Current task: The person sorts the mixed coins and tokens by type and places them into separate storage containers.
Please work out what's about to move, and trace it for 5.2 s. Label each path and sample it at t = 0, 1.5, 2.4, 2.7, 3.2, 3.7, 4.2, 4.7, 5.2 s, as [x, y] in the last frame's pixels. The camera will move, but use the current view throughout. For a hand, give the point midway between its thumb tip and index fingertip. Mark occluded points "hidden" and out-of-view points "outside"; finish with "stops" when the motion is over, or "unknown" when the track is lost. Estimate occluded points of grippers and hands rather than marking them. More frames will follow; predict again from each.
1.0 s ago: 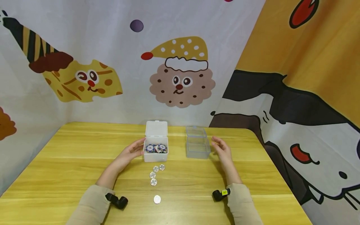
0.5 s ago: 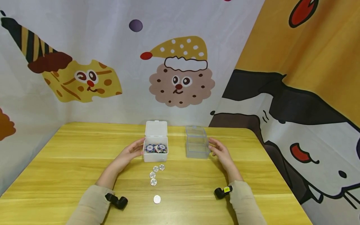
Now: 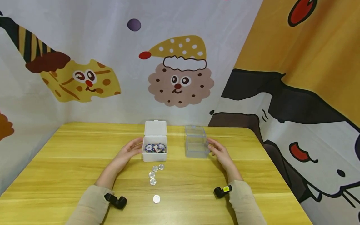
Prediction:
silver coin: [153, 181] [153, 181] [153, 181] [153, 181] [152, 182] [153, 180] [159, 175] [167, 170] [178, 164]
left hand: [142, 144] [149, 174] [155, 183] [155, 183] [153, 184] [152, 182] [157, 177] [165, 173] [177, 167]

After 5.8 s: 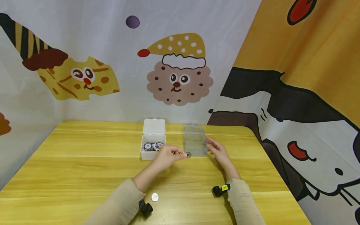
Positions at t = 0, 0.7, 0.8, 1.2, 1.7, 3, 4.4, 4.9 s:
silver coin: [188, 154] [195, 141] [196, 140] [196, 135] [194, 137] [190, 140] hidden [188, 147]
left hand: [187, 157] [194, 143] [194, 141] [195, 137] [193, 139] [191, 139] [196, 143] [193, 147]

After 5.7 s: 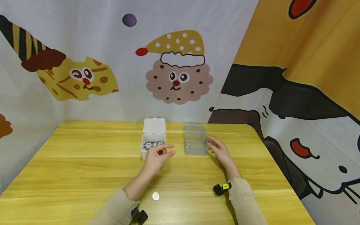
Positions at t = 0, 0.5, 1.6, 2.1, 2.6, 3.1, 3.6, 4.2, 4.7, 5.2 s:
silver coin: [150, 171] [150, 171] [150, 171] [151, 172] [151, 172] [152, 170] [152, 168] [159, 166] [168, 164] [177, 163]
left hand: [175, 151] [167, 157] [152, 171] [152, 173] [152, 173] [150, 174] [150, 172] [156, 169] [166, 167] [175, 166]

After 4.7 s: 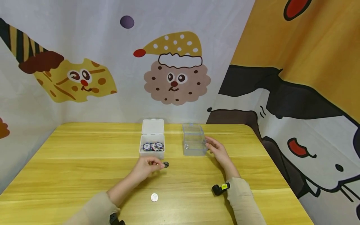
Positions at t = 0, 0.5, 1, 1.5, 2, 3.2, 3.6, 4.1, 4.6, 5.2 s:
silver coin: [166, 164] [175, 163] [182, 159] [188, 154] [190, 150] [190, 139] [190, 137] [190, 138] [189, 151] [189, 151]
left hand: [164, 168] [173, 166] [181, 162] [187, 157] [188, 153] [190, 140] [190, 138] [190, 137] [189, 138] [195, 140]

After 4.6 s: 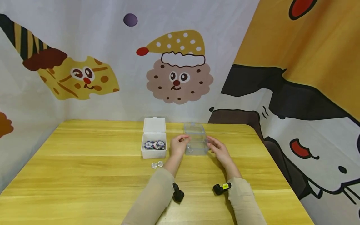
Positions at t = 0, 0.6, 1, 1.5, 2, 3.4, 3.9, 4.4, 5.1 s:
left hand: [191, 137] [196, 139] [197, 145] [193, 150] [184, 154] [159, 165] [156, 167] stops

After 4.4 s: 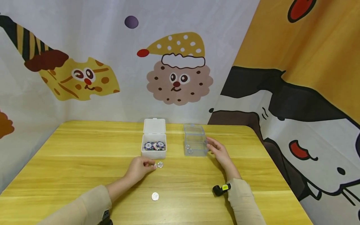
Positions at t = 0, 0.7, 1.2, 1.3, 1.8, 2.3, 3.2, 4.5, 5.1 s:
silver coin: [155, 166] [155, 167] [156, 166] [156, 166] [158, 164] [164, 161] [179, 156] [190, 143] [189, 138]
left hand: [156, 167] [156, 169] [155, 170] [155, 170] [156, 167] [162, 165] [177, 159] [190, 144] [190, 140]

